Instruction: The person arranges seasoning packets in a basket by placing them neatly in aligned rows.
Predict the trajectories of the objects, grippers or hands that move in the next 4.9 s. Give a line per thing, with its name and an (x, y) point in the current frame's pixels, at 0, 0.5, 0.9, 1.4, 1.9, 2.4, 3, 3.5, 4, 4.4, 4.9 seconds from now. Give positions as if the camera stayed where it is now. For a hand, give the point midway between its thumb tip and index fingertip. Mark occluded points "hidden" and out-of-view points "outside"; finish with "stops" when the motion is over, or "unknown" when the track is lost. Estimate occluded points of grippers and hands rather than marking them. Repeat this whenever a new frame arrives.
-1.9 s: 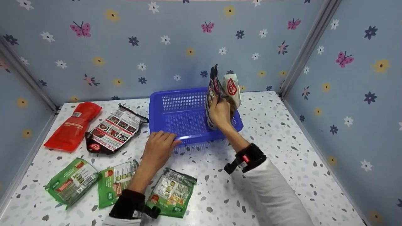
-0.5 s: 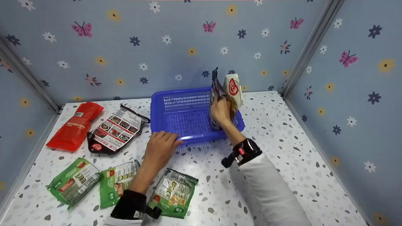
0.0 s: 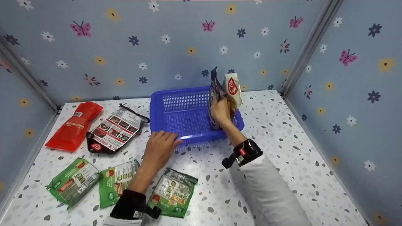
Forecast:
left hand: (176, 137) (175, 137) (175, 137) (175, 137) (175, 137) (175, 137) (176, 136) (174, 131) (131, 114) (102, 116) (97, 124)
right hand: (209, 97) (208, 96) (209, 95) (211, 101) (214, 112) (201, 128) (197, 131) stops

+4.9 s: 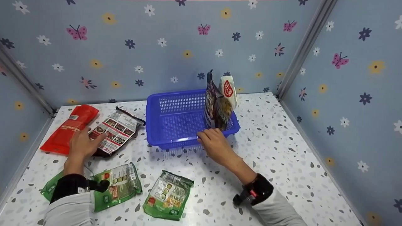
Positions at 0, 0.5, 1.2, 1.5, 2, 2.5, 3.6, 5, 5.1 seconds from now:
black and red seasoning packet: (114, 132) (114, 132) (113, 130) (110, 125) (103, 123) (102, 129) (163, 144) (186, 133) (190, 130)
left hand: (92, 127) (89, 138) (87, 133) (82, 122) (81, 107) (88, 105) (158, 122) (164, 108) (161, 109)
right hand: (193, 134) (193, 134) (193, 134) (193, 134) (193, 134) (193, 134) (185, 130) (197, 124) (201, 120)

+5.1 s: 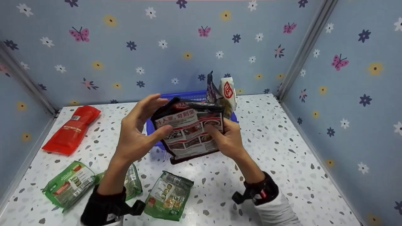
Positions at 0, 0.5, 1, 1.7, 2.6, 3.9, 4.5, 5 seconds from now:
black and red seasoning packet: (190, 130) (197, 122) (197, 123) (196, 124) (165, 109) (196, 123) (197, 122) (200, 118)
left hand: (161, 110) (184, 132) (189, 138) (190, 137) (163, 120) (172, 126) (178, 128) (183, 128)
right hand: (201, 121) (207, 116) (206, 118) (207, 118) (207, 111) (185, 126) (195, 122) (200, 120)

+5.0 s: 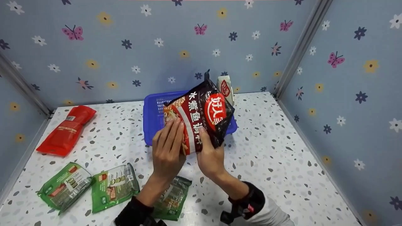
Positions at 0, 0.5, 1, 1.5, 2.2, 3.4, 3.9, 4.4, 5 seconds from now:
black and red seasoning packet: (197, 117) (217, 107) (229, 101) (230, 99) (202, 88) (195, 104) (195, 107) stops
left hand: (180, 128) (173, 129) (171, 133) (169, 140) stops
right hand: (197, 119) (219, 106) (232, 101) (230, 100) (201, 88) (189, 99) (190, 106) (189, 109) (189, 110)

